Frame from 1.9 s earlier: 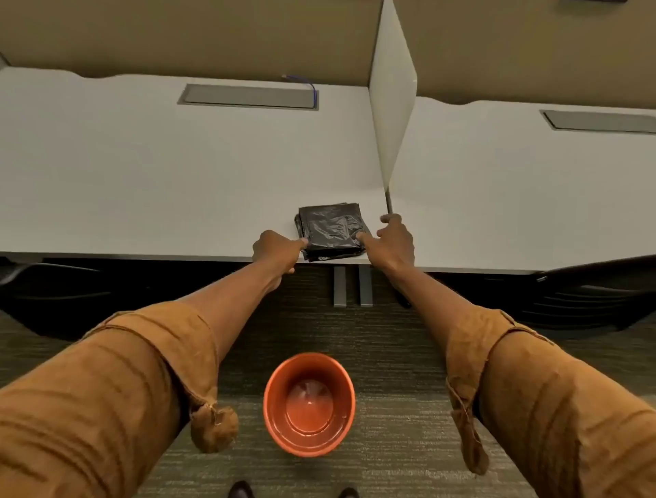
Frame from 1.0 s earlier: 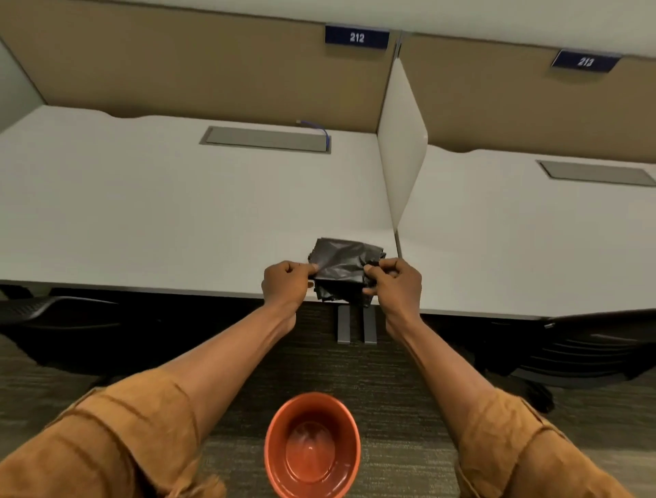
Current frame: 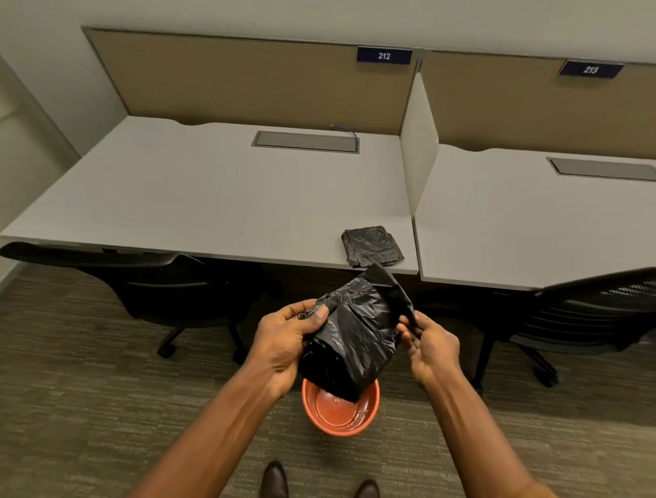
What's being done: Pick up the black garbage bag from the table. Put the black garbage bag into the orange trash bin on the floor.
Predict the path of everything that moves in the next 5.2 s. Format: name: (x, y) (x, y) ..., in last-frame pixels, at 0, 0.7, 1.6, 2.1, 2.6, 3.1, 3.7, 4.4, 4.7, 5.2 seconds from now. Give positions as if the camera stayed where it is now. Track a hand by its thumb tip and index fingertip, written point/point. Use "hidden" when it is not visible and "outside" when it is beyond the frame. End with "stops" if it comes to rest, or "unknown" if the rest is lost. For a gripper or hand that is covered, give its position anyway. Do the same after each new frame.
black garbage bag: (354, 332) (317, 371) (346, 370) (331, 371) (340, 380) (352, 397) (348, 397) (348, 377) (348, 381) (346, 395)
left hand: (327, 316)/(323, 306) (307, 316)/(300, 330) (335, 369)/(310, 363) (273, 329)/(280, 341) (255, 354)/(270, 369) (273, 385)/(284, 398) (284, 380)/(289, 386) (274, 375)/(279, 386) (283, 377)/(288, 378) (288, 387)/(293, 391)
right hand: (413, 317)/(407, 314) (333, 356)/(332, 346) (385, 313)/(383, 320) (379, 359)/(396, 335) (434, 380)/(430, 385) (424, 388)/(423, 385) (419, 377)/(424, 400) (408, 359)/(409, 391) (405, 371)/(406, 404) (397, 383)/(389, 402)

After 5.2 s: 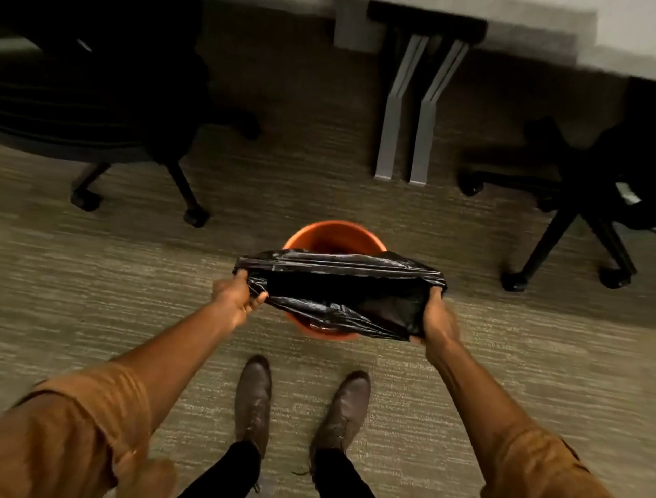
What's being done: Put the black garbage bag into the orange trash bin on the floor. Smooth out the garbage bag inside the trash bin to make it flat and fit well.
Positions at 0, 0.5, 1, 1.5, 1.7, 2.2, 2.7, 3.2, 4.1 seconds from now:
black garbage bag: (343, 293) (334, 300) (332, 308) (338, 295) (335, 294) (335, 284) (335, 283) (336, 287) (335, 281)
left hand: (246, 271)/(255, 279) (245, 295)/(248, 293) (249, 290)/(263, 297) (267, 267)/(281, 269) (266, 259)/(272, 262) (273, 239)/(280, 234) (281, 232)/(282, 235) (274, 259)/(276, 263) (297, 261)/(277, 253)
right hand: (434, 283)/(414, 308) (402, 312)/(400, 321) (404, 317)/(391, 329) (403, 289)/(393, 289) (397, 279)/(395, 280) (393, 243)/(395, 239) (379, 233)/(386, 239) (376, 245)/(379, 251) (363, 263)/(388, 255)

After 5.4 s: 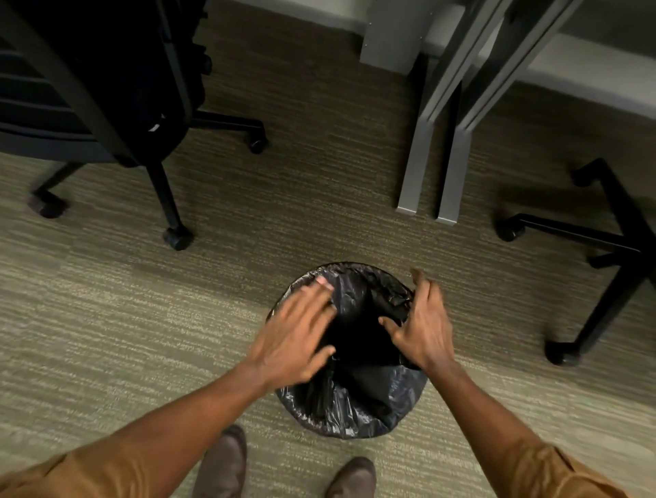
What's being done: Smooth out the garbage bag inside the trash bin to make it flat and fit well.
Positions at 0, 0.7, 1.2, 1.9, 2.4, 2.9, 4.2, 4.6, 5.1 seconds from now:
left hand: (333, 347)/(325, 304) (339, 383)/(321, 341) (334, 416)/(280, 388) (352, 417)/(310, 380) (341, 351)/(314, 309) (328, 320)/(324, 299) (287, 302)/(297, 273) (304, 297)/(282, 274) (278, 344)/(272, 315)
right hand: (380, 319)/(414, 272) (390, 347)/(398, 298) (353, 398)/(370, 366) (339, 313)/(353, 280) (353, 374)/(367, 347) (371, 355)/(374, 344) (389, 320)/(406, 290) (395, 334)/(449, 322) (396, 380)/(426, 359)

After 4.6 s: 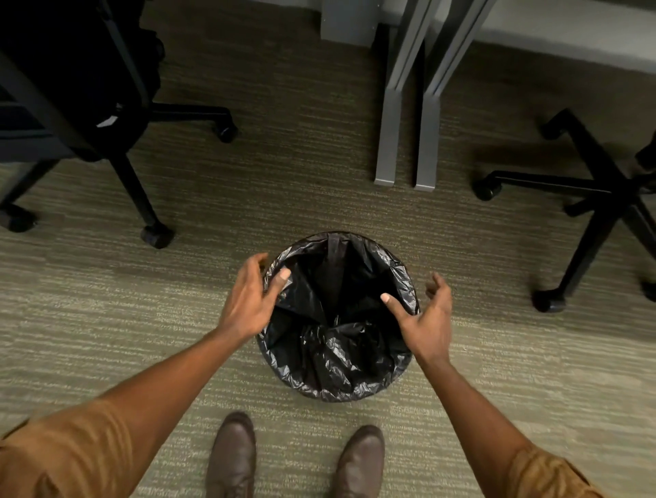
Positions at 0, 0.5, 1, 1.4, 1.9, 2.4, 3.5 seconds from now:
black garbage bag: (337, 315) (336, 316) (337, 314) (337, 314) (339, 311) (364, 226) (381, 174)
orange trash bin: (337, 315) (337, 315) (337, 315) (337, 314) (339, 311) (363, 227) (380, 175)
left hand: (287, 269)/(264, 252) (269, 321)/(259, 294) (283, 335)/(262, 327) (273, 332)/(257, 321) (272, 334)/(260, 325) (299, 251)/(285, 244) (328, 193)/(315, 184)
right hand: (383, 296)/(434, 278) (389, 341)/(416, 317) (372, 356)/(411, 348) (376, 353)/(405, 348) (388, 363)/(407, 352) (411, 273)/(431, 264) (420, 212)/(433, 196)

